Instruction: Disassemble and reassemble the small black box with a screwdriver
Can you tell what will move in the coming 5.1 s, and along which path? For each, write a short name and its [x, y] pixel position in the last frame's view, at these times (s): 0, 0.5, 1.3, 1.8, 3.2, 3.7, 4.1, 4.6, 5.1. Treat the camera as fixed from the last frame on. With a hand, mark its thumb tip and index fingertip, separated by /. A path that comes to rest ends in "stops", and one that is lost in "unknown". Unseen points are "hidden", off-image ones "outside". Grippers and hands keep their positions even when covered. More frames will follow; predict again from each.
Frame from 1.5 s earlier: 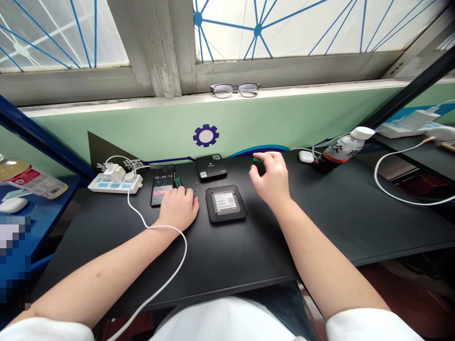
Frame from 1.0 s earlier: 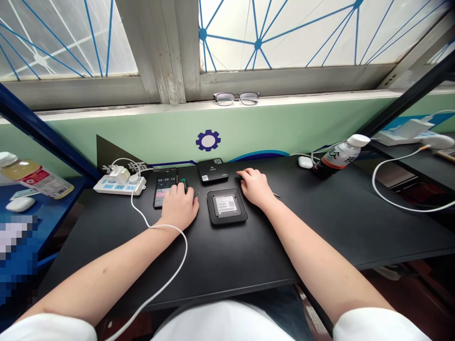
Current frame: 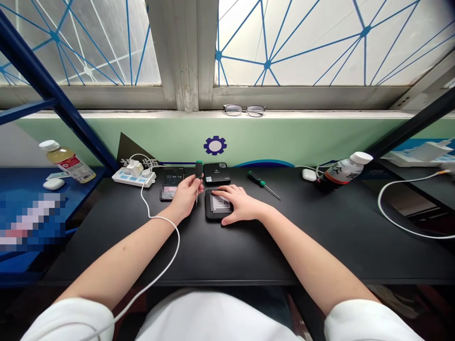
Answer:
green and black screwdriver: [198, 177] [190, 178] [191, 177] [183, 184] [185, 183] stops
left hand: [204, 178]/[202, 176] [195, 176]/[191, 175] [198, 177]/[193, 178] [191, 178]/[188, 185] [196, 180]/[189, 182] [198, 181]/[192, 182] stops

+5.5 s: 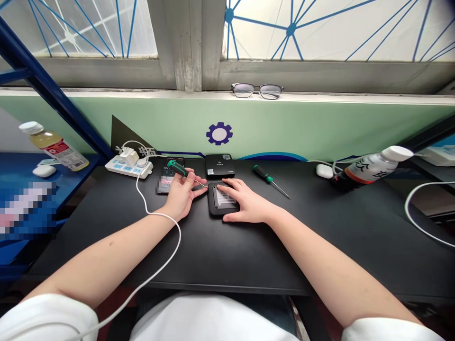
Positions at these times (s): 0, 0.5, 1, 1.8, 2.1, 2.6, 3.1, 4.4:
green and black screwdriver: [186, 173] [182, 175] [182, 175] [183, 177] [185, 178] [186, 179] [194, 186] [189, 182]
left hand: [197, 171]/[192, 173] [192, 167]/[190, 174] [193, 168]/[190, 175] [194, 169]/[191, 179] [194, 171]/[191, 181] [196, 172]/[192, 182] [203, 178]/[199, 187] [197, 172]/[196, 183]

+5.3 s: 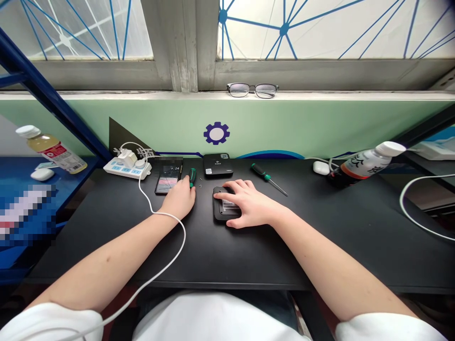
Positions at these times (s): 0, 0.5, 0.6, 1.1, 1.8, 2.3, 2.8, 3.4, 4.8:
black box cover with label: [228, 205] [228, 206] [228, 207] [229, 210] [250, 193] [234, 230] [225, 232] stops
small black box shell: [227, 208] [216, 207] [213, 207] [211, 210] [222, 207] [221, 196] [221, 194] [217, 195] [216, 195]
green circuit board: hidden hidden hidden hidden [225, 207] [222, 195] [222, 194] [216, 194] [244, 192]
left hand: [191, 188]/[190, 179] [220, 228]/[214, 176] [220, 236]/[214, 177] [221, 236]/[218, 180] [216, 225]/[216, 193] [214, 211]/[213, 189] [213, 205]/[211, 185] [211, 201]/[210, 179] [211, 197]/[214, 182]
right hand: [228, 224]/[214, 197] [226, 229]/[212, 195] [226, 233]/[212, 197] [228, 235]/[214, 201] [263, 204]/[242, 171] [246, 252]/[234, 224] [240, 257]/[228, 222] [216, 194]/[212, 193] [247, 172]/[249, 170]

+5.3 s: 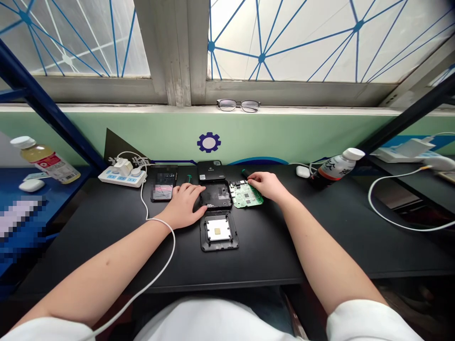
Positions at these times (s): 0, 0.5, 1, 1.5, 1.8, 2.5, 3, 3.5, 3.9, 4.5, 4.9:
green and black screwdriver: [245, 174] [250, 172] [236, 174] [217, 195] [215, 197] [217, 196] [216, 204] [216, 207] [215, 206] [221, 202] [216, 203]
left hand: [204, 206]/[206, 190] [209, 243]/[209, 221] [212, 244]/[209, 223] [212, 241]/[210, 223] [212, 241]/[211, 222] [213, 245]/[210, 222] [213, 244]/[223, 213] [214, 244]/[219, 217] [213, 245]/[211, 221] [212, 244]/[214, 222] [212, 238]/[209, 220]
right hand: [249, 181]/[247, 182] [251, 177]/[249, 171] [233, 182]/[235, 159] [210, 203]/[219, 180] [209, 206]/[217, 184] [207, 207]/[219, 183] [208, 210]/[215, 189] [214, 207]/[210, 197] [224, 198]/[210, 193] [213, 205]/[225, 193] [227, 194]/[213, 186]

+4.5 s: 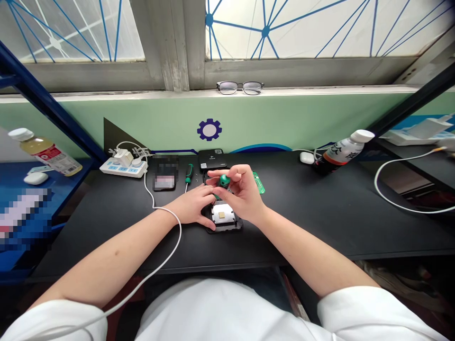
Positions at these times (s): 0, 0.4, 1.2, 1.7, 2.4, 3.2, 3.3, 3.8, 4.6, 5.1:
green and black screwdriver: [222, 187] [217, 188] [219, 188] [218, 187] [220, 187] [219, 190] [220, 191] [220, 189] [228, 185] [232, 184]
left hand: [215, 230]/[216, 209] [214, 225]/[211, 208] [211, 207]/[211, 209] [210, 205]/[211, 208] [210, 206]/[211, 208] [209, 206]/[211, 207] [209, 206]/[211, 207] [210, 206]/[211, 206] [210, 201]/[212, 204] [203, 190]/[206, 178]
right hand: [214, 191]/[226, 179] [228, 179]/[214, 171] [222, 186]/[217, 174] [218, 190]/[221, 178] [231, 181]/[222, 177] [229, 191]/[220, 185] [221, 200]/[225, 186] [235, 182]/[218, 179] [227, 187]/[237, 173] [228, 184]/[238, 170]

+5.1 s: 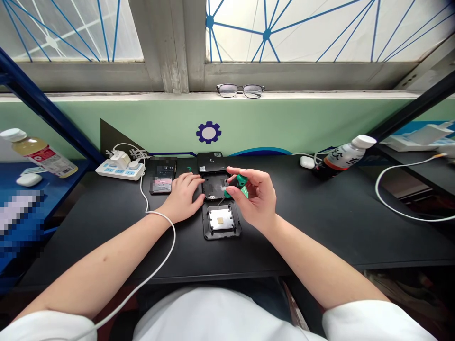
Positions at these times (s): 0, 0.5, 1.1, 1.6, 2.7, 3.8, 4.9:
green and black screwdriver: [231, 190] [226, 201] [222, 204] [217, 207] [215, 211] [224, 205] [224, 205]
left hand: [202, 194]/[205, 182] [214, 239]/[220, 214] [215, 235]/[222, 205] [217, 232]/[220, 192] [215, 235]/[220, 197] [205, 225]/[216, 204] [210, 225]/[212, 227]
right hand: [227, 190]/[238, 177] [223, 201]/[230, 183] [216, 210]/[221, 189] [220, 208]/[212, 193] [227, 206]/[212, 206] [241, 193]/[230, 190] [223, 212]/[224, 196]

